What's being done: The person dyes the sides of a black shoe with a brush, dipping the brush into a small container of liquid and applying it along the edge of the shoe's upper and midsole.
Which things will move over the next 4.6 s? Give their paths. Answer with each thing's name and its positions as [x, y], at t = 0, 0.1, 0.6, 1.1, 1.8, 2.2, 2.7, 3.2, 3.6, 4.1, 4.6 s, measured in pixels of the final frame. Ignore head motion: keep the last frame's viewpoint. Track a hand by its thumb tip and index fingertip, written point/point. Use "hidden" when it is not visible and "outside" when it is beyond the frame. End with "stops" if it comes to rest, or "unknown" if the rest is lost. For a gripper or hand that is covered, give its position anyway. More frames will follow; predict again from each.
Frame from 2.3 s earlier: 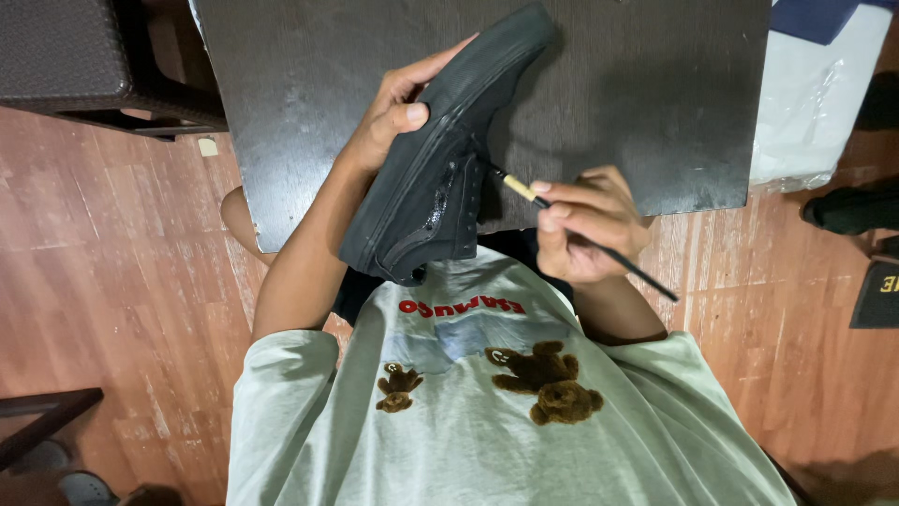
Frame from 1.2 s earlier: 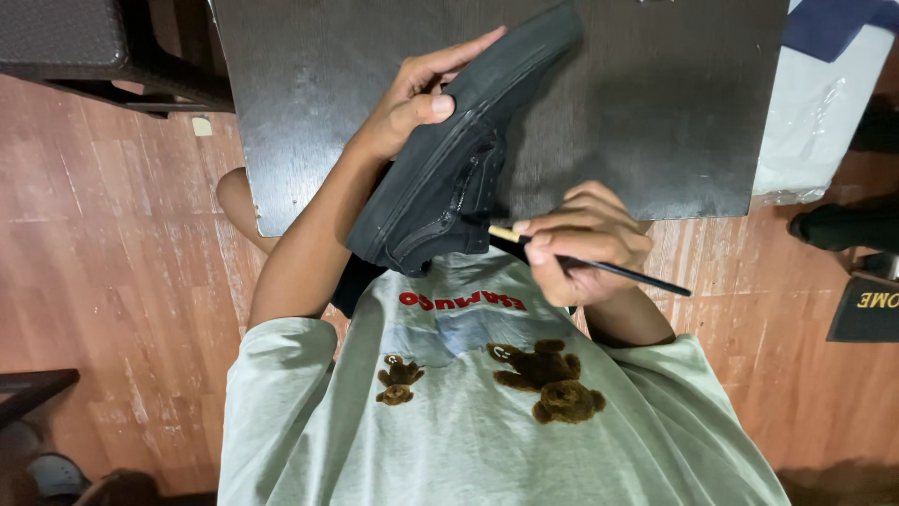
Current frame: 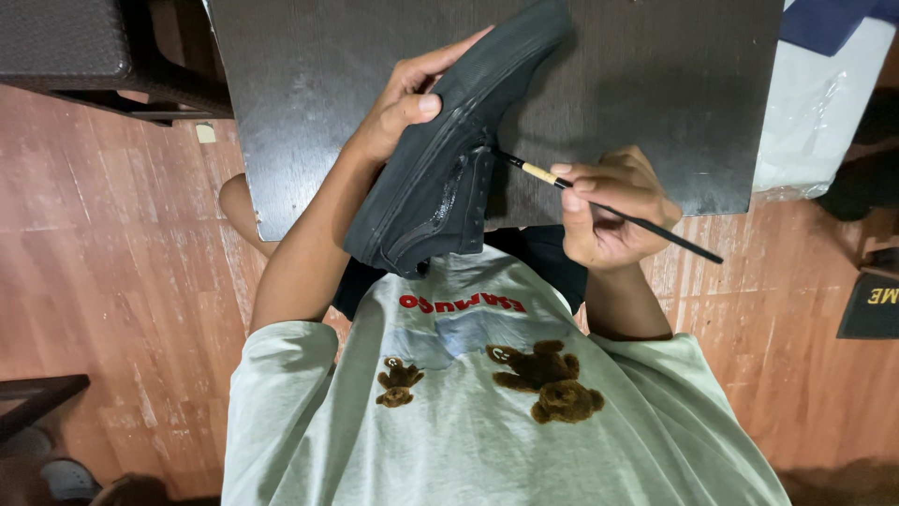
black canvas shoe: [447, 143] [446, 142] [445, 142] [416, 105] [379, 80] [393, 111] [425, 135] [432, 137] [438, 131] [430, 125] [443, 131]
thin black paintbrush: [607, 207] [605, 215] [584, 218] [693, 194] [671, 156] [736, 98] outside outside outside [647, 204] [600, 247]
left hand: [441, 99]/[490, 35] [440, 99]/[491, 35] [431, 94]/[489, 40] [368, 91]/[418, 9] [320, 102]/[288, 32] [335, 40]/[432, 8] [392, 61]/[489, 38] [411, 80]/[490, 65] [416, 81]/[481, 49] [422, 63]/outside [447, 71]/[446, 30]
right hand: [574, 186]/[588, 188] [573, 192]/[583, 196] [547, 188]/[542, 198] [689, 187]/[697, 185] [664, 160]/[672, 142] [726, 100]/[745, 125] outside outside outside [638, 213]/[680, 192] [549, 236]/[582, 235]

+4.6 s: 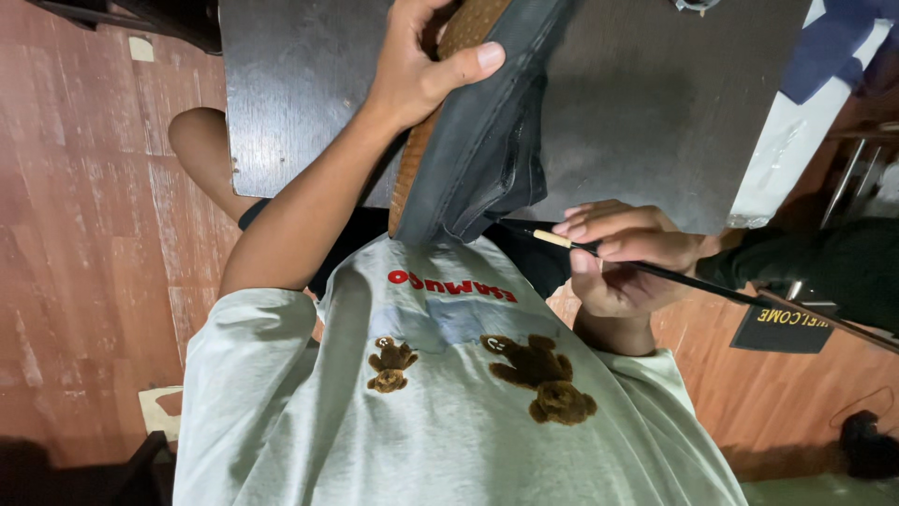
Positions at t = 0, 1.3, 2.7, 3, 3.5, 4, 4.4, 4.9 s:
thin black paintbrush: [629, 263] [637, 241] [641, 250] [649, 222] [637, 253] [640, 249] [640, 243] [642, 240]
left hand: [495, 48]/[501, 2] [490, 54]/[501, 2] [484, 51]/[488, 17] [481, 55]/[497, 4] stops
right hand: [578, 244]/[613, 249] [592, 224]/[629, 227] [593, 232]/[619, 233] [600, 209]/[637, 208] [587, 234]/[613, 239] [589, 227]/[612, 234] [586, 223]/[609, 225] [583, 219]/[610, 221]

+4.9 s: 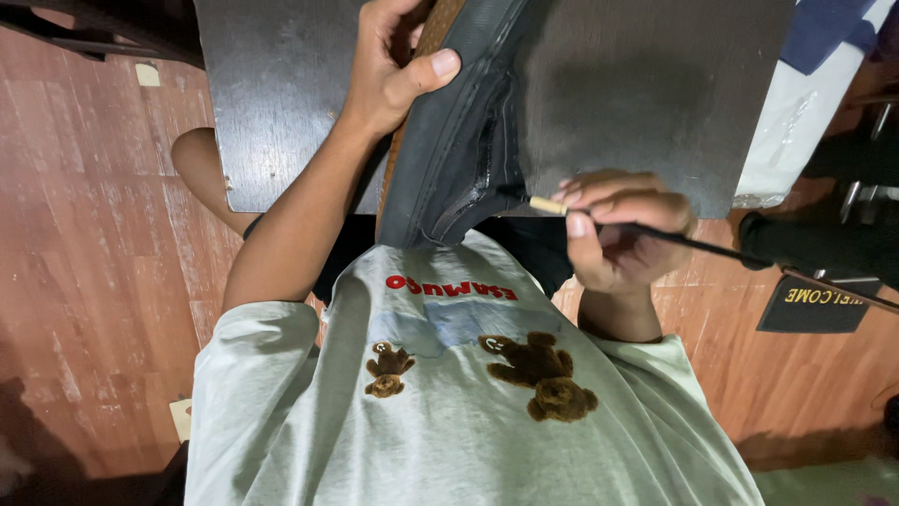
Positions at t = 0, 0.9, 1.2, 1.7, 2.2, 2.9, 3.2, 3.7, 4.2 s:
thin black paintbrush: [632, 228] [633, 229] [632, 229] [626, 212] [607, 260] [605, 248] [613, 239] [622, 223] [615, 216]
left hand: [455, 56]/outside [452, 52]/outside [451, 52]/outside [455, 61]/outside [441, 54]/[467, 16] [443, 75]/outside [443, 79]/outside [434, 78]/outside [430, 76]/outside
right hand: [571, 210]/[598, 210] [574, 215]/[594, 215] [572, 215]/[592, 218] [569, 191]/[590, 196] [558, 248]/[570, 253] [556, 233]/[561, 239] [548, 224]/[560, 231] [582, 206]/[592, 213] [579, 199]/[587, 204]

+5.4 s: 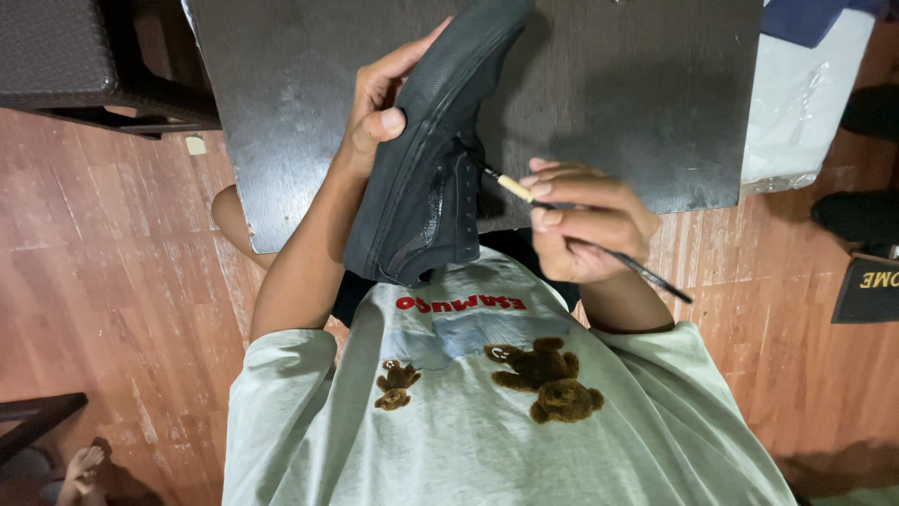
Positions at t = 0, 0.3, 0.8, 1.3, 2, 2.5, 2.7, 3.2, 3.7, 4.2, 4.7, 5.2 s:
black canvas shoe: [426, 148] [426, 147] [428, 145] [425, 146] [432, 143] [432, 139] [424, 140] [375, 118] [384, 119] [402, 124] [419, 128] [447, 142]
thin black paintbrush: [582, 229] [564, 242] [547, 267] [563, 260] [536, 294] [536, 285] [597, 200] outside outside outside outside [789, 5]
left hand: [401, 116]/[449, 27] [402, 115]/[450, 27] [408, 117]/[447, 33] [407, 112]/[447, 26] [430, 91]/[435, 13] [428, 90]/[432, 8] [411, 83]/[426, 5] [333, 94]/[383, 39] [309, 90]/[395, 16] [342, 81]/[443, 32] [371, 93]/[441, 47] [428, 78]/[452, 16]
right hand: [535, 215]/[541, 218] [515, 229]/[528, 232] [503, 247]/[503, 254] [510, 242]/[514, 250] [487, 281]/[496, 285] [493, 271]/[498, 277] [572, 209]/[573, 205] outside outside outside outside outside

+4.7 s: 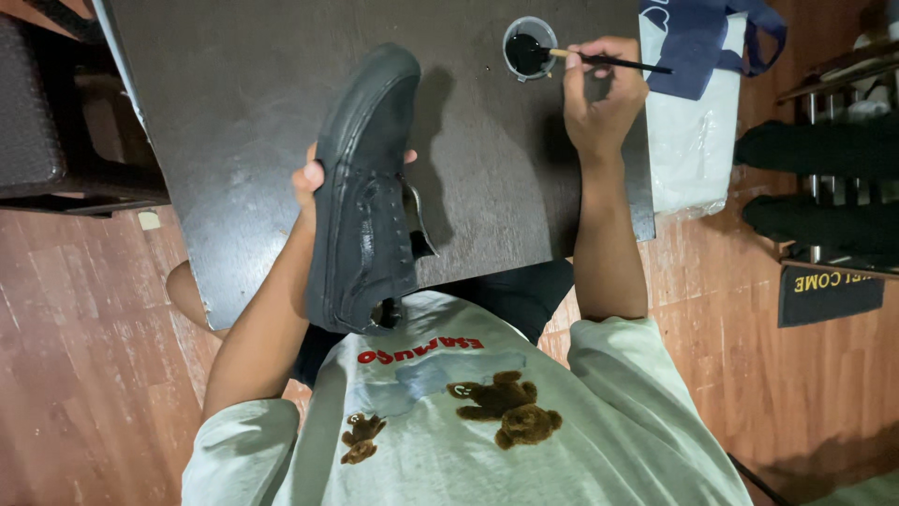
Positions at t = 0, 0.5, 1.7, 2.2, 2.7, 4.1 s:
black canvas shoe: [365, 194] [394, 204] [395, 211] stops
thin black paintbrush: [601, 59] [648, 79] [510, 295] [509, 293] [515, 294] [517, 287]
left hand: [319, 169]/[379, 125] [370, 152]/[387, 99] [407, 161]/[398, 127] [406, 163]/[399, 131] [406, 163]/[399, 135] [392, 171]/[391, 119]
right hand: [577, 53]/[584, 52] [638, 72]/[655, 76] [468, 290]/[492, 291] [467, 289]/[488, 287] [472, 291]/[493, 291] [466, 286]/[482, 280]

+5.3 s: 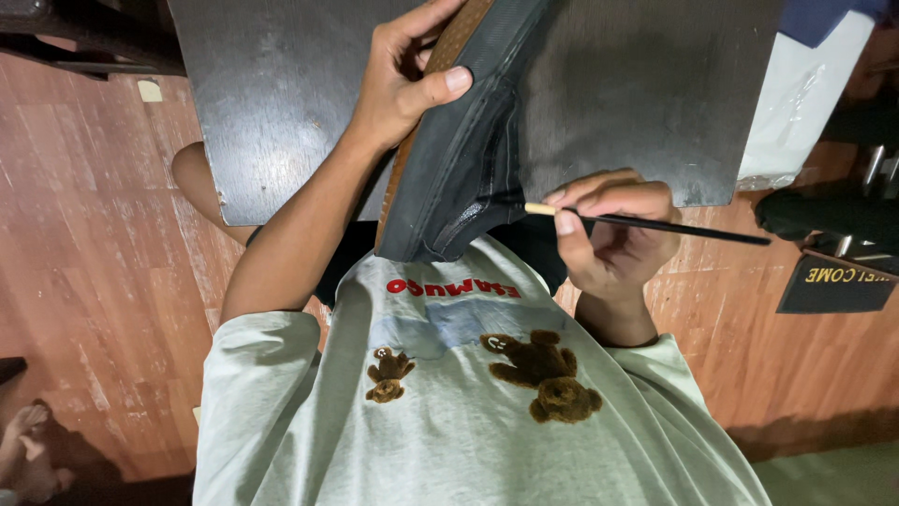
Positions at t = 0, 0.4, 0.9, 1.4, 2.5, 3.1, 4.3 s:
black canvas shoe: [457, 129] [456, 129] [454, 130] [455, 129] [455, 129] [452, 129] [329, 20]
thin black paintbrush: [629, 221] [627, 220] [583, 261] [589, 261] [611, 266] [619, 241] [700, 125]
left hand: [466, 76]/outside [469, 76]/outside [475, 70]/[487, 6] [475, 69]/[491, 11] [473, 71]/[486, 17] [468, 71]/[484, 10] [257, 48]/outside
right hand: [564, 210]/[590, 207] [568, 207]/[599, 208] [517, 248]/[530, 251] [529, 246]/[544, 248] [547, 251]/[555, 248] [557, 227]/[583, 226] [690, 125]/[686, 133]

